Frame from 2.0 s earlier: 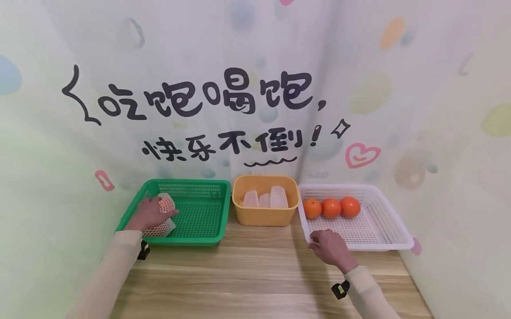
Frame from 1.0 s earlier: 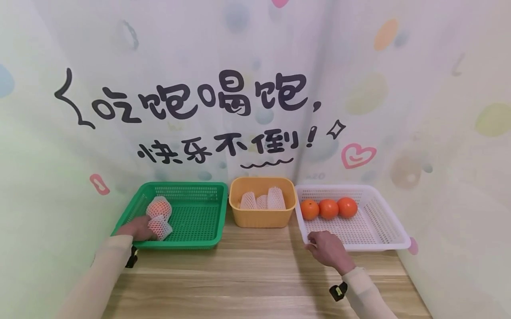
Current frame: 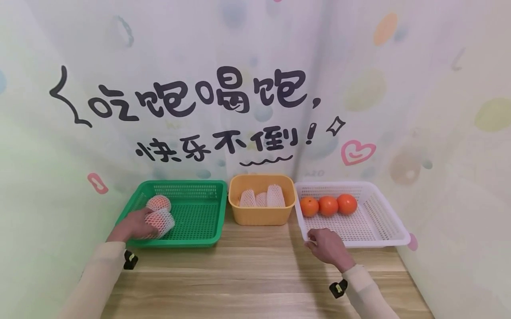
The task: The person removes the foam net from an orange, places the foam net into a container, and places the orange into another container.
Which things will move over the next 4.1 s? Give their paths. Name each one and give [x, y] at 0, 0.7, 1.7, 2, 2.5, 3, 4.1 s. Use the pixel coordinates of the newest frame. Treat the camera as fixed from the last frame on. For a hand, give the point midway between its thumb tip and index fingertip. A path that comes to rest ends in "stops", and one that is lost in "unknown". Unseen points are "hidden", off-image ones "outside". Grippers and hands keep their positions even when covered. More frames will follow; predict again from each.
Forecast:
orange: [157, 222] [177, 220] [214, 218] [226, 218] [248, 230] [259, 239] [260, 246]
white foam net: [161, 222] [181, 220] [218, 217] [229, 218] [249, 228] [259, 237] [260, 244]
left hand: [154, 221] [177, 220] [216, 215] [226, 216] [246, 226] [257, 236] [259, 241]
right hand: [306, 242] [306, 242] [305, 240] [297, 227] [275, 231] [265, 234] [267, 240]

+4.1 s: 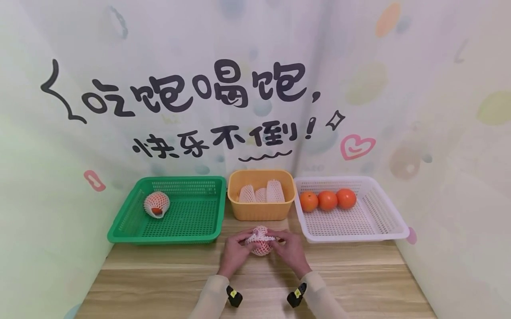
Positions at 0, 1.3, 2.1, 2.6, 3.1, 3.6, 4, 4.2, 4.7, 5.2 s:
white foam net: [260, 240] [260, 242] [260, 241] [262, 243] [263, 244] [261, 242] [260, 241] [260, 241] [256, 237] [250, 220]
left hand: [259, 237] [259, 240] [259, 239] [257, 241] [255, 240] [255, 233] [255, 233] [254, 232] [249, 227] [243, 216]
right hand: [267, 236] [266, 240] [261, 241] [267, 245] [268, 243] [262, 242] [260, 242] [260, 243] [258, 244] [258, 248]

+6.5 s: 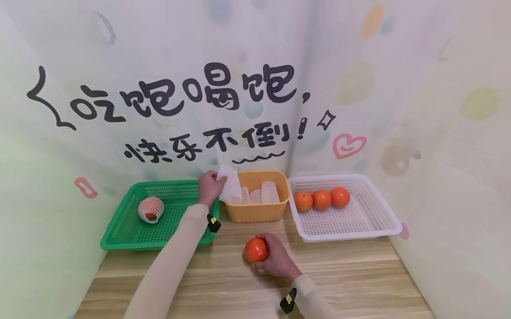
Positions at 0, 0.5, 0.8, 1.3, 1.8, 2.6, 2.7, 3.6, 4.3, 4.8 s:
orange: [256, 250] [256, 250] [256, 250] [256, 250] [262, 243] [296, 218] [301, 214] [332, 199] [357, 194] [358, 198]
left hand: [223, 177] [225, 175] [226, 176] [231, 187] [239, 196] [276, 224] [283, 228] [310, 235] stops
right hand: [254, 250] [253, 250] [253, 250] [253, 250] [258, 242] [294, 216] [299, 213] [329, 199] [354, 194] [355, 200]

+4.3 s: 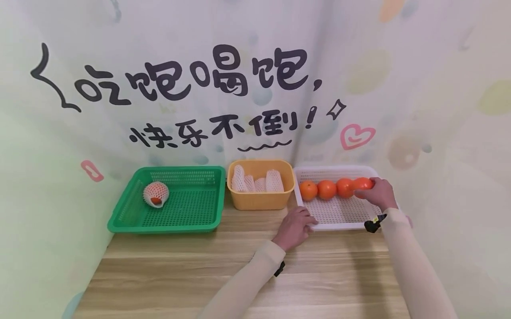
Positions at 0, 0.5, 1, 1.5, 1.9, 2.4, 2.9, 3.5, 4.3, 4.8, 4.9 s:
orange: [363, 187] [364, 191] [363, 195] [362, 198] [363, 201] stops
left hand: [313, 225] [313, 225] [313, 225] [313, 226] [313, 225] [313, 225] [313, 225] [313, 222] [283, 207] [241, 192] [232, 189]

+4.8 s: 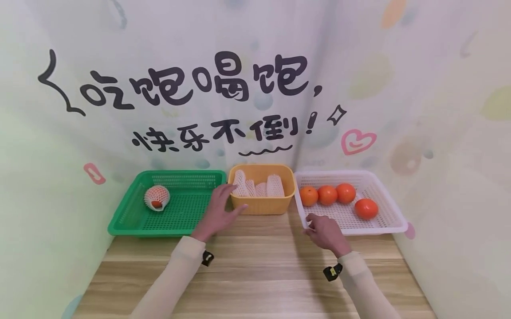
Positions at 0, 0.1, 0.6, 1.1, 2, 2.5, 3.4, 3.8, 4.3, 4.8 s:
orange wrapped in white foam net: [157, 198] [157, 198] [157, 198] [157, 197] [159, 196] [158, 197] [174, 194] [186, 190] [200, 190] [215, 199]
left hand: [242, 196] [233, 193] [202, 183] [180, 181] [165, 195] [161, 197] [178, 192] [191, 188] [203, 189] [217, 196]

